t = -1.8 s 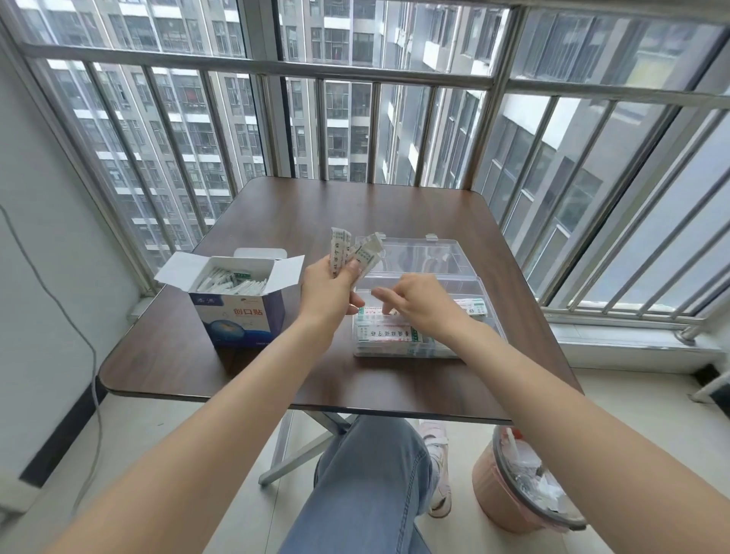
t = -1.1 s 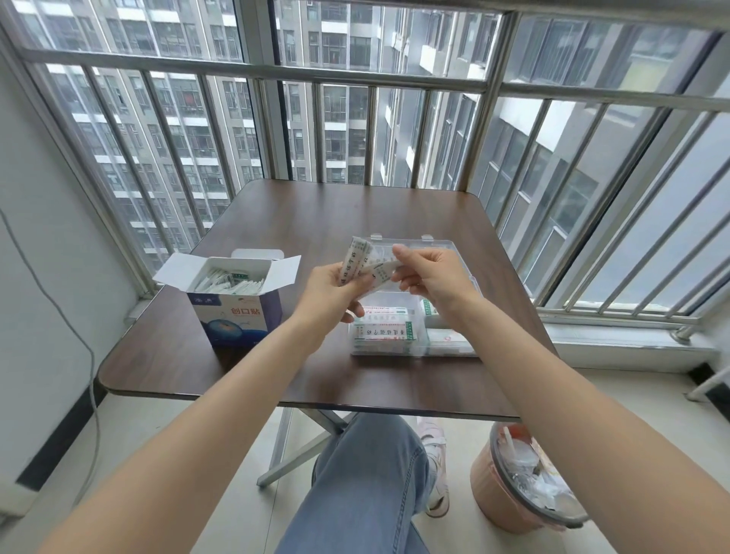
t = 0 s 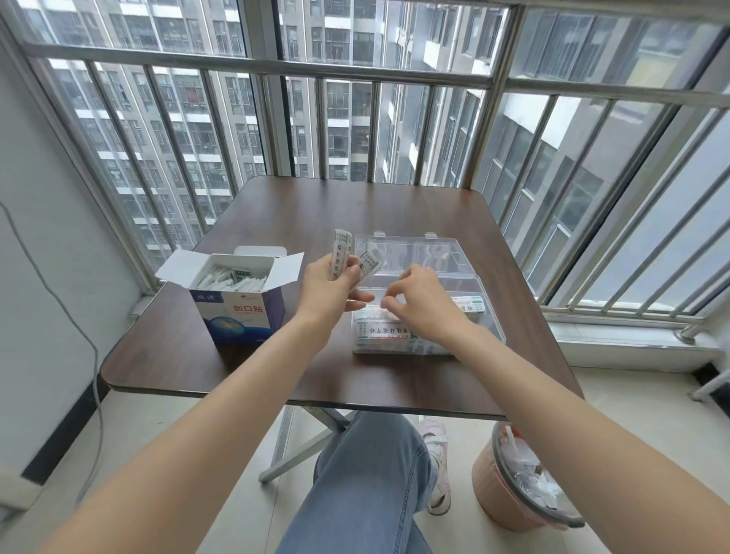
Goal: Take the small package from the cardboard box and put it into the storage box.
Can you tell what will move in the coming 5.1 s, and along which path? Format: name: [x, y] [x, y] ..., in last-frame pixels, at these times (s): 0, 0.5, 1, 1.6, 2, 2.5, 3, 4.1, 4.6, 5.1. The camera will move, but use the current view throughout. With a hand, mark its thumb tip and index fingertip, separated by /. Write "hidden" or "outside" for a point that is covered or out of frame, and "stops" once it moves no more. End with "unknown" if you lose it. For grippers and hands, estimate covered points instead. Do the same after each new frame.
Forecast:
bunch of wrapped bandages: [349, 256] [354, 260] [347, 260] [351, 256] [362, 258] [344, 253] [369, 274] [369, 273] [386, 303] [383, 312]
wrapped bandage: hidden [378, 268] [402, 269] [376, 309] [384, 311] hidden hidden hidden hidden hidden
wrapped bandage: hidden hidden hidden hidden [380, 281] [383, 306] [389, 309] hidden hidden hidden
left hand: [354, 266]/[359, 261] [374, 280]/[375, 268] [339, 267]/[352, 259] [347, 265]/[357, 260] [369, 274]/[384, 273] [347, 262]/[358, 268] [361, 268]/[377, 273] [356, 267]/[359, 264] [373, 297]/[375, 289] [370, 297]/[366, 286]
right hand: [387, 294]/[382, 298] [392, 263]/[392, 268] [415, 259]/[418, 260] [399, 302]/[389, 305] [385, 267]/[385, 266] [402, 293]/[400, 294] [387, 249]/[382, 267] [389, 298]/[388, 297] [400, 296]/[398, 298] [398, 298]/[398, 294]

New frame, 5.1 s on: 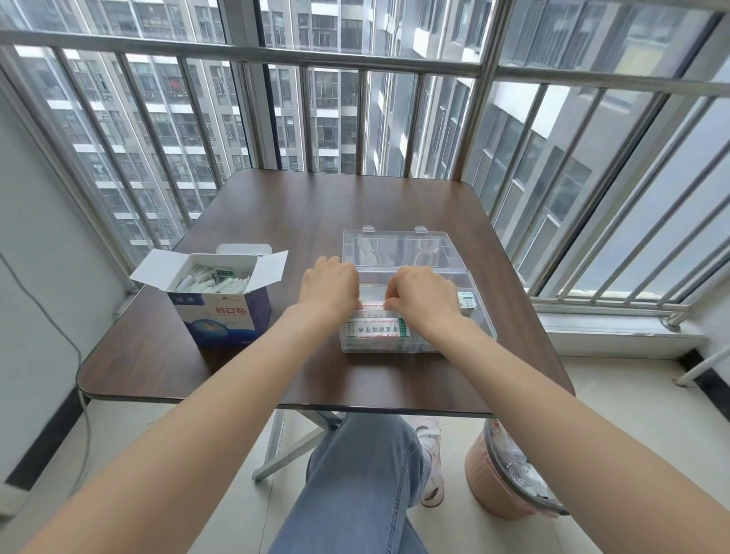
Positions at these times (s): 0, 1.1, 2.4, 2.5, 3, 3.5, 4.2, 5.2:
bunch of wrapped bandages: hidden hidden [234, 269] [247, 256] [343, 278] [370, 266] [355, 257] [350, 255]
wrapped bandage: hidden hidden hidden hidden hidden hidden [382, 288] [374, 306]
left hand: [358, 294]/[354, 283] [217, 334]/[221, 258] [218, 326]/[232, 258] [229, 319]/[230, 247] [336, 268]/[354, 283] [380, 283]/[375, 267] [360, 270]/[362, 265] [360, 268]/[356, 262]
right hand: [387, 296]/[387, 291] [251, 280]/[252, 270] [259, 246]/[264, 249] [276, 238]/[280, 244] [363, 264]/[368, 260] [391, 283]/[395, 262] [400, 281]/[401, 268] [374, 268]/[373, 250]

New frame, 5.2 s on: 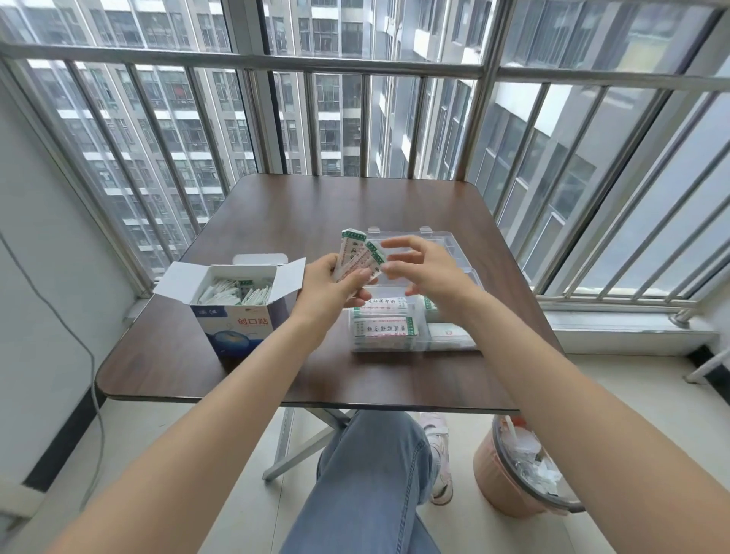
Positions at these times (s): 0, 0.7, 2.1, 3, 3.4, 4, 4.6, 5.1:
bunch of wrapped bandages: [358, 256] [359, 255] [340, 250] [351, 261] [351, 252] [362, 257] [366, 258] [353, 255]
wrapped bandage: hidden [378, 283] [384, 306] hidden hidden hidden hidden hidden
wrapped bandage: hidden hidden [382, 285] [379, 306] [379, 306] hidden hidden hidden
wrapped bandage: hidden hidden hidden [374, 272] [384, 284] [376, 307] [388, 305] hidden
left hand: [368, 269]/[364, 263] [359, 263]/[365, 257] [338, 256]/[346, 253] [364, 271]/[364, 265] [339, 256]/[354, 266] [357, 272]/[360, 268] [371, 271]/[377, 270] [347, 263]/[350, 260]
right hand: [381, 269]/[381, 251] [395, 272]/[393, 259] [397, 275]/[395, 267] [385, 260]/[382, 264] [402, 276]/[401, 271] [384, 290]/[386, 280] [385, 271]/[390, 266] [397, 278]/[398, 274]

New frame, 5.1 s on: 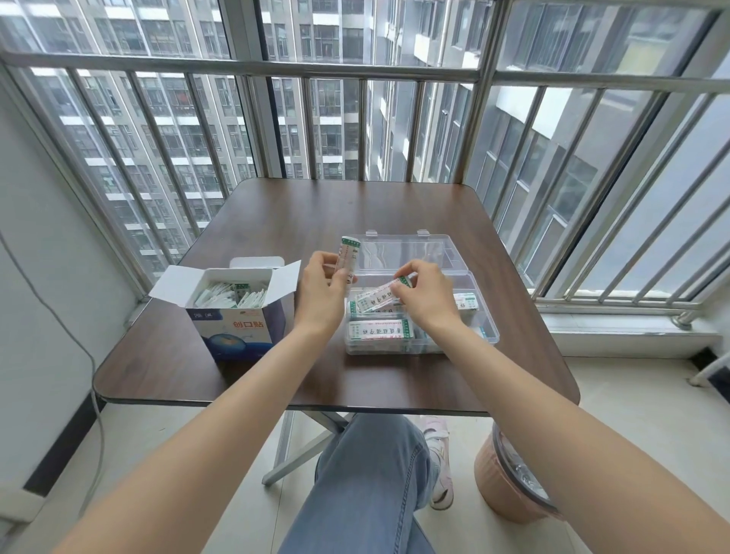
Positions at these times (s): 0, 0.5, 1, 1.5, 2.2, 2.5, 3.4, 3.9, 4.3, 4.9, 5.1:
bunch of wrapped bandages: [348, 258] [370, 281] [381, 306] [374, 309] [375, 316] hidden hidden hidden hidden hidden hidden
bunch of wrapped bandages: hidden hidden hidden hidden hidden hidden hidden [248, 307] [278, 260] [393, 258] [386, 264]
left hand: [343, 266]/[345, 263] [355, 277]/[362, 273] [364, 292]/[370, 291] [357, 294]/[351, 287] [333, 270]/[348, 260] [232, 320]/[238, 251] [231, 354]/[233, 287] [228, 347]/[241, 275] [274, 321]/[257, 239] [391, 274]/[402, 273] [399, 286]/[401, 270]
right hand: [393, 281]/[394, 277] [387, 287]/[390, 273] [395, 298]/[389, 301] [387, 302]/[386, 301] [384, 265]/[371, 260] [268, 281]/[268, 260] [231, 321]/[223, 313] [255, 282]/[258, 283] [311, 245]/[305, 244] [410, 270]/[405, 268] [418, 284]/[416, 276]

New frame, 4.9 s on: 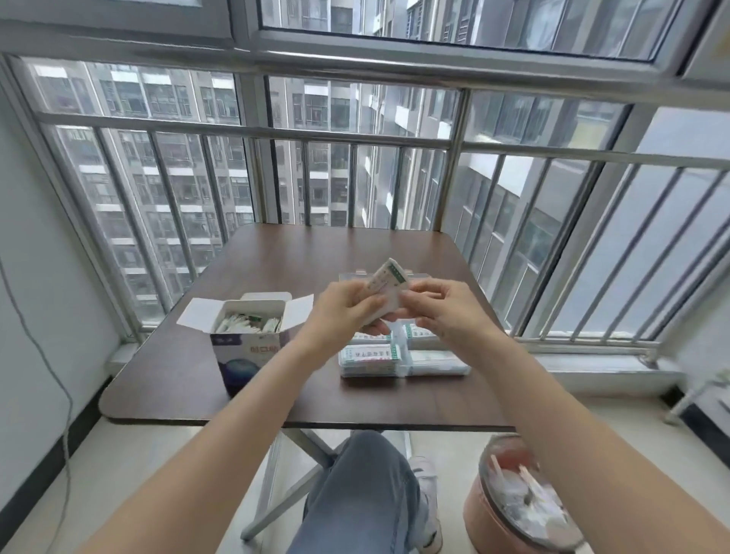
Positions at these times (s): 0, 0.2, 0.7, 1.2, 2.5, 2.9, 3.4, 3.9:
bunch of wrapped bandages: [384, 286] [378, 291] [382, 298] [361, 293] [329, 291] [351, 290] [337, 287] [358, 293]
wrapped bandage: hidden hidden [401, 318] [396, 325] [357, 334] [370, 332] hidden hidden
wrapped bandage: hidden hidden hidden hidden hidden [367, 306] [365, 326] [366, 332]
left hand: [383, 299]/[392, 298] [389, 309]/[391, 296] [394, 322]/[393, 304] [357, 304]/[363, 303] [338, 296]/[335, 290] [355, 303]/[361, 293] [333, 297]/[340, 302] [348, 303]/[352, 305]
right hand: [399, 295]/[394, 295] [405, 308]/[404, 301] [413, 306]/[411, 313] [409, 324]/[412, 315] [363, 326]/[361, 332] [380, 286]/[381, 299] [380, 319]/[378, 319] [381, 325]/[380, 324]

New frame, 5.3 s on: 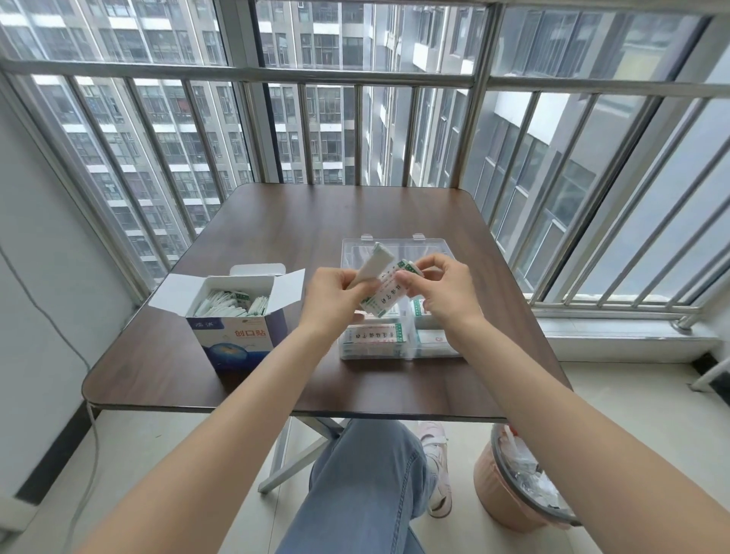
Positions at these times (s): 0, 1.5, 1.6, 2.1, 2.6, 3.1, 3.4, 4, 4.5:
bunch of wrapped bandages: [372, 266] [359, 275] [360, 268] [399, 252] [383, 249] [351, 245] [336, 249] [336, 251] [352, 257]
wrapped bandage: [390, 289] [369, 312] [373, 312] [373, 312] [373, 312] [373, 312] [373, 312] hidden hidden
wrapped bandage: hidden hidden hidden [408, 284] [412, 268] [397, 270] [375, 284] [361, 300] [370, 299]
left hand: [377, 281]/[381, 286] [354, 291]/[345, 294] [358, 278]/[349, 291] [405, 270]/[416, 275] [389, 259]/[399, 266] [343, 256]/[359, 262] [327, 261]/[343, 268] [327, 260]/[340, 268] [340, 261]/[347, 264]
right hand: [395, 274]/[411, 272] [377, 303]/[389, 304] [379, 297]/[389, 298] [419, 267]/[420, 267] [431, 261]/[435, 260] [410, 272]/[411, 260] [383, 280]/[380, 273] [387, 278]/[374, 277] [381, 274]/[376, 276]

